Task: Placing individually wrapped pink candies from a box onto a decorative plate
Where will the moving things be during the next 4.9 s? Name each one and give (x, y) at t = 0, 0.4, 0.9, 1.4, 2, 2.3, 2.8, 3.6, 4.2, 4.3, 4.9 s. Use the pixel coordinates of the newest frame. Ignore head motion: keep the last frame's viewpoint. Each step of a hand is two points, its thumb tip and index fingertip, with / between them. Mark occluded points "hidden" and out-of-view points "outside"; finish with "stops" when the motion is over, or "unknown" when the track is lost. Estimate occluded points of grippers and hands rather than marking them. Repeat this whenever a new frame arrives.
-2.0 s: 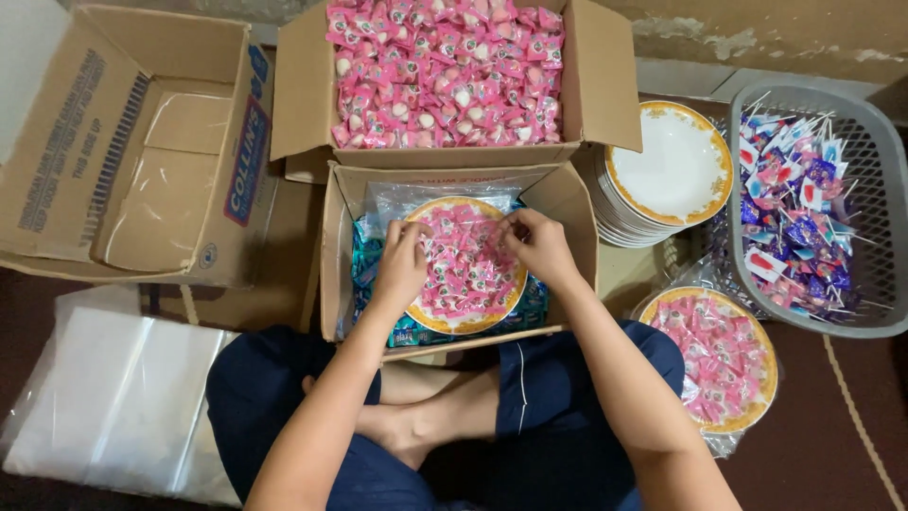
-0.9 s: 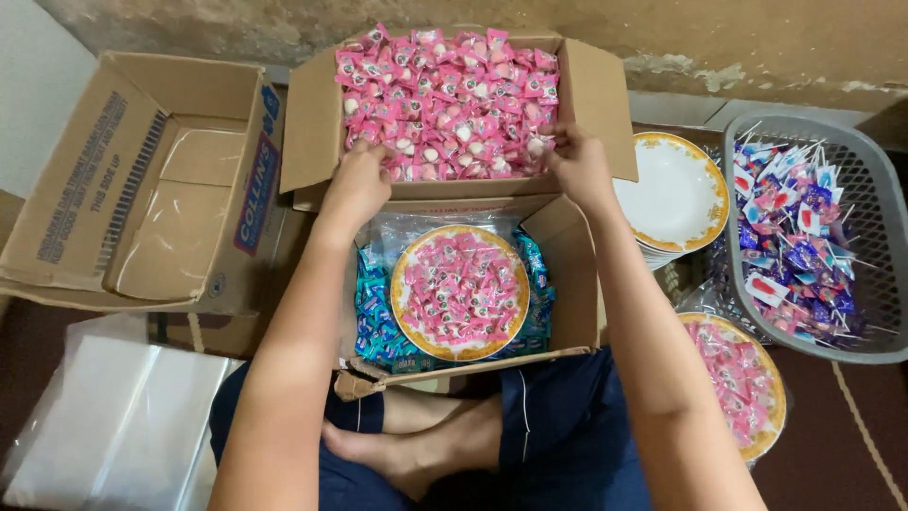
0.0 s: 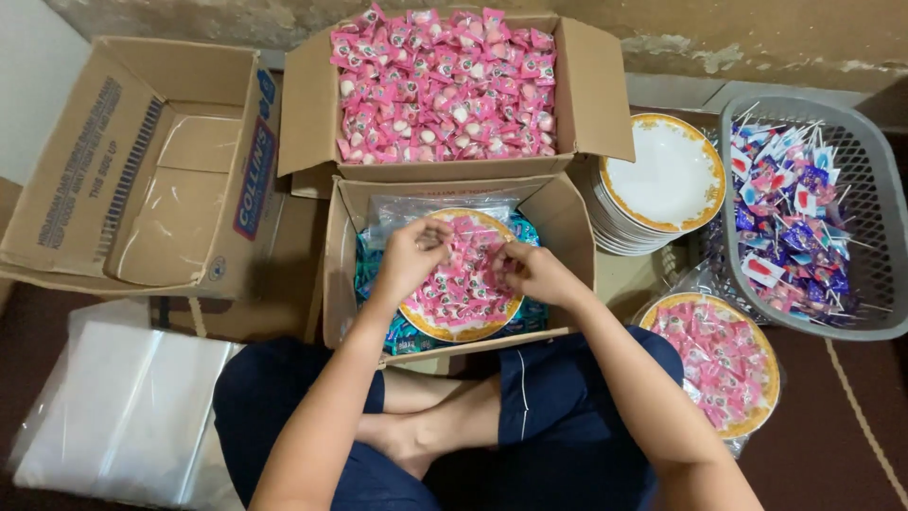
pink wrapped candy: (441, 243) (444, 262) (443, 268) hidden hidden hidden hidden hidden hidden hidden hidden
pink wrapped candy: hidden hidden hidden hidden hidden (390, 149) (431, 202) (436, 307) (434, 295) hidden hidden
pink wrapped candy: hidden hidden hidden hidden (525, 121) (552, 109) (519, 233) (472, 308) (498, 277) hidden hidden
left hand: (449, 253)/(451, 231) (449, 268)/(445, 243) (452, 282)/(447, 263) (412, 185)/(395, 161) (409, 178)/(405, 155) (392, 155)/(405, 144) (428, 210)/(431, 200) (434, 320)/(435, 311) (434, 300)/(439, 295) (423, 276)/(428, 267) (428, 182)/(422, 150)
right hand: (501, 280)/(492, 265) (511, 277)/(506, 253) (503, 282)/(502, 268) (563, 165)/(560, 159) (518, 150)/(515, 118) (557, 112)/(560, 90) (520, 238)/(515, 218) (480, 317)/(468, 304) (502, 279)/(493, 268) (513, 256)/(503, 245) (499, 152)/(502, 148)

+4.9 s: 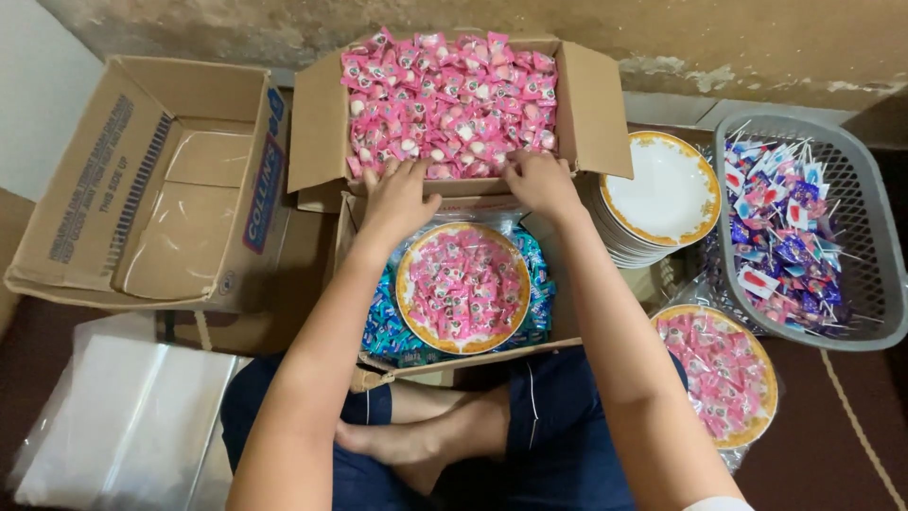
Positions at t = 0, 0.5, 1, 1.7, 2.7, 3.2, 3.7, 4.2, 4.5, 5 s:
pink wrapped candy: hidden (412, 176) (432, 285) (431, 280) hidden hidden hidden hidden hidden hidden
pink wrapped candy: hidden (539, 146) (502, 256) (495, 286) hidden hidden hidden hidden hidden hidden
pink wrapped candy: hidden hidden hidden hidden (393, 167) (414, 173) (425, 298) (413, 294) hidden hidden
pink wrapped candy: hidden hidden hidden hidden (533, 152) (550, 152) (504, 301) (511, 299) (513, 287) hidden
left hand: (437, 195)/(431, 164) (417, 187)/(421, 169) (436, 303)/(440, 279) (427, 288)/(440, 285) (384, 185)/(399, 172) (413, 185)/(417, 165) (429, 312)/(432, 297) (417, 303)/(408, 293) (412, 294)/(408, 285) (438, 196)/(395, 162)
right hand: (505, 166)/(507, 162) (539, 149)/(542, 132) (507, 264)/(503, 256) (498, 299)/(493, 288) (526, 164)/(524, 156) (545, 155)/(549, 151) (501, 311)/(499, 302) (508, 309)/(509, 300) (512, 299)/(511, 289) (545, 164)/(540, 146)

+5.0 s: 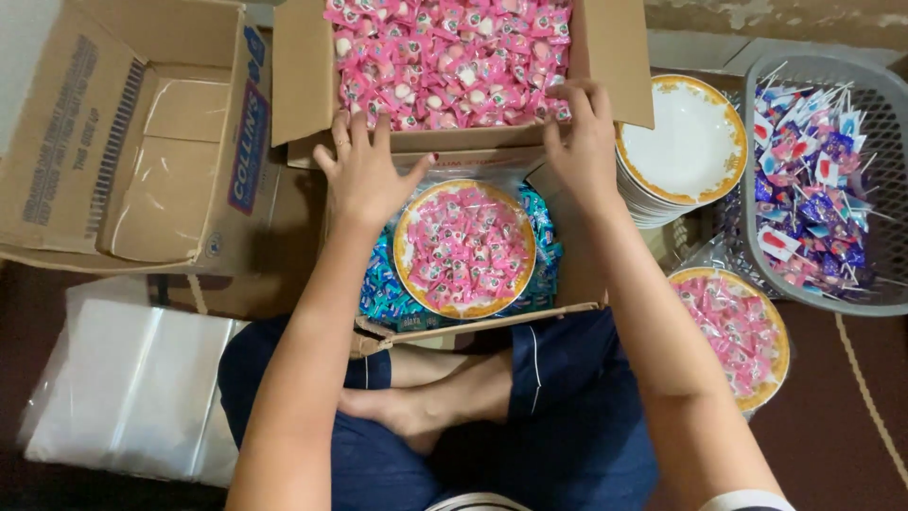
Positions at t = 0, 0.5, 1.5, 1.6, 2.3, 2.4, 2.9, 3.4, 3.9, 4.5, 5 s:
pink wrapped candy: hidden (535, 112) (524, 226) (518, 240) (513, 256) (518, 253) hidden hidden hidden hidden hidden
pink wrapped candy: hidden hidden hidden hidden hidden hidden hidden hidden (396, 124) (437, 250) (441, 248)
pink wrapped candy: hidden hidden hidden hidden hidden hidden hidden hidden (567, 107) (526, 235) (518, 245)
left hand: (433, 155)/(385, 115) (398, 147)/(403, 128) (421, 263)/(418, 252) (420, 273)/(417, 263) (408, 261)/(410, 257) (405, 254)/(408, 251) (429, 122)/(414, 105) (406, 146)/(408, 123) (399, 135)/(401, 125) (445, 265)/(444, 249) (446, 263)/(447, 246)
right hand: (555, 116)/(549, 94) (537, 118)/(531, 112) (523, 247)/(518, 226) (521, 259)/(516, 241) (512, 283)/(510, 254) (523, 273)/(519, 247) (551, 111)/(543, 103) (534, 117)/(529, 122) (570, 108)/(567, 96) (523, 257)/(521, 233) (517, 259)/(515, 240)

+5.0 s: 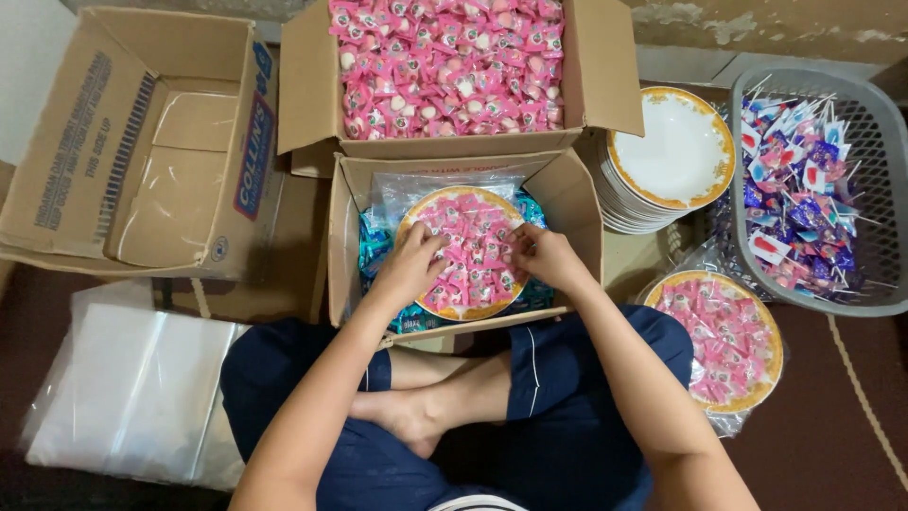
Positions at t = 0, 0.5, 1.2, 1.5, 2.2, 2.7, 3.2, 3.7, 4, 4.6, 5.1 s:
pink wrapped candy: hidden hidden hidden (435, 133) (448, 213) (443, 253) hidden hidden hidden hidden hidden
pink wrapped candy: hidden hidden (519, 111) (539, 102) (517, 215) (478, 245) hidden hidden hidden hidden hidden
left hand: (445, 263)/(446, 247) (424, 223)/(422, 210) (447, 134)/(439, 123) (438, 143)/(437, 132) (451, 232)/(452, 209) (450, 266)/(444, 258) (435, 256)/(435, 247) (432, 257)/(437, 228) (462, 278)/(438, 227) (457, 308)/(440, 231) (462, 298)/(445, 225)
right hand: (514, 259)/(512, 241) (517, 222)/(515, 214) (524, 123)/(514, 105) (539, 108)/(528, 94) (521, 204)/(508, 207) (484, 254)/(476, 243) (473, 283)/(457, 266) (469, 278)/(459, 258) (492, 259)/(482, 244) (504, 262)/(493, 238) (508, 257)/(495, 239)

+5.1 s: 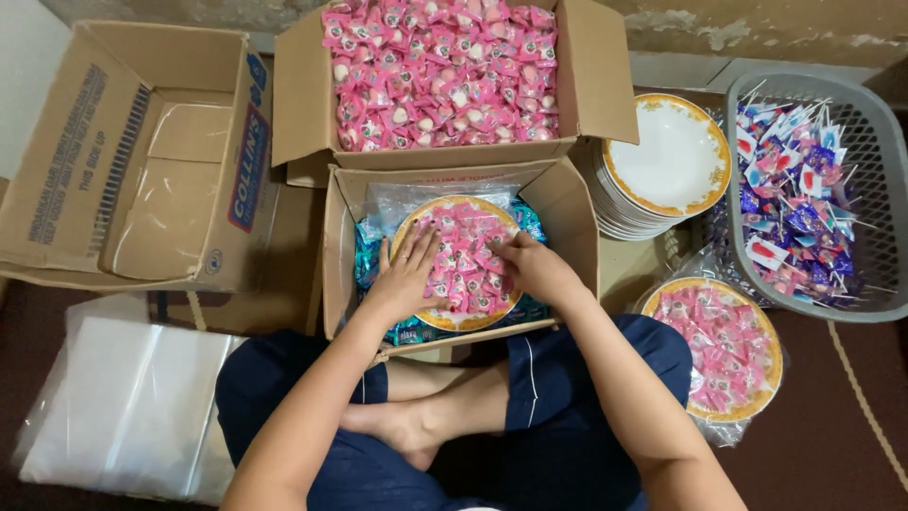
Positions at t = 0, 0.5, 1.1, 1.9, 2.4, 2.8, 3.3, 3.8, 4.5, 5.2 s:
pink wrapped candy: hidden hidden hidden hidden hidden hidden hidden hidden (432, 168) (443, 285)
pink wrapped candy: hidden hidden hidden hidden hidden hidden hidden hidden (534, 102) (490, 266)
left hand: (457, 309)/(440, 235) (461, 304)/(440, 228) (463, 318)/(445, 235) (457, 306)/(440, 229) (459, 299)/(441, 226) (464, 300)/(442, 226) (457, 264)/(446, 222) (438, 149)/(420, 116) (432, 178)/(428, 172) (443, 319)/(446, 296)
right hand: (503, 267)/(490, 248) (510, 267)/(498, 239) (489, 303)/(470, 276) (480, 318)/(466, 301) (475, 303)/(462, 299) (482, 291)/(478, 280) (521, 201)/(532, 193) (504, 129)/(499, 95) (539, 109)/(544, 85) (486, 292)/(480, 264)

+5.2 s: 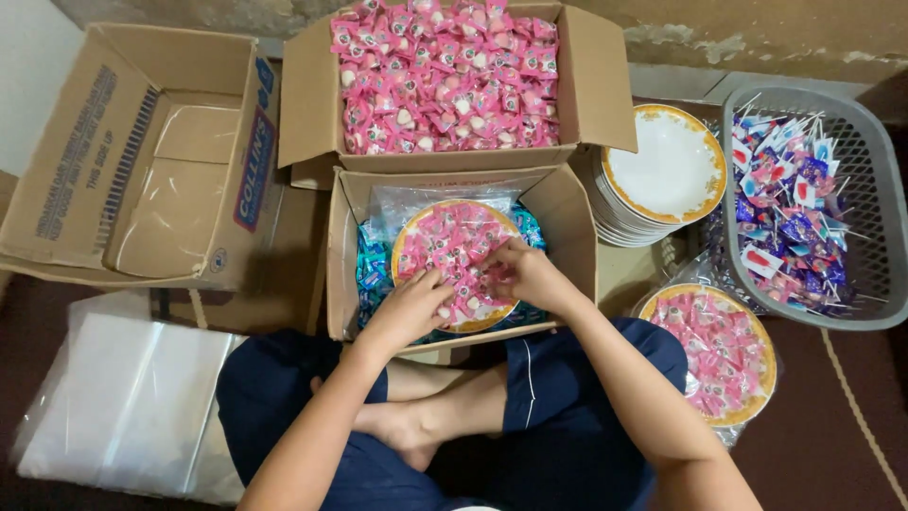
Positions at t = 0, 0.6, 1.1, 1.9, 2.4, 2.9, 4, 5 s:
pink wrapped candy: (492, 270) (502, 255) (506, 248) hidden hidden hidden hidden hidden
pink wrapped candy: hidden hidden hidden hidden hidden (428, 226) (478, 293) hidden
pink wrapped candy: hidden hidden hidden (516, 113) (541, 96) (514, 199) (505, 266) (489, 287)
left hand: (445, 321)/(449, 299) (448, 326)/(447, 305) (444, 293)/(447, 283) (454, 127)/(465, 112) (456, 119)/(452, 112) (429, 224)/(440, 220) (472, 321)/(478, 295) (471, 321)/(479, 276)
right hand: (488, 295)/(482, 268) (504, 269)/(500, 254) (511, 254)/(505, 242) (514, 126)/(513, 106) (535, 104)/(535, 87) (517, 200)/(519, 186) (504, 270)/(501, 259) (492, 309)/(496, 297)

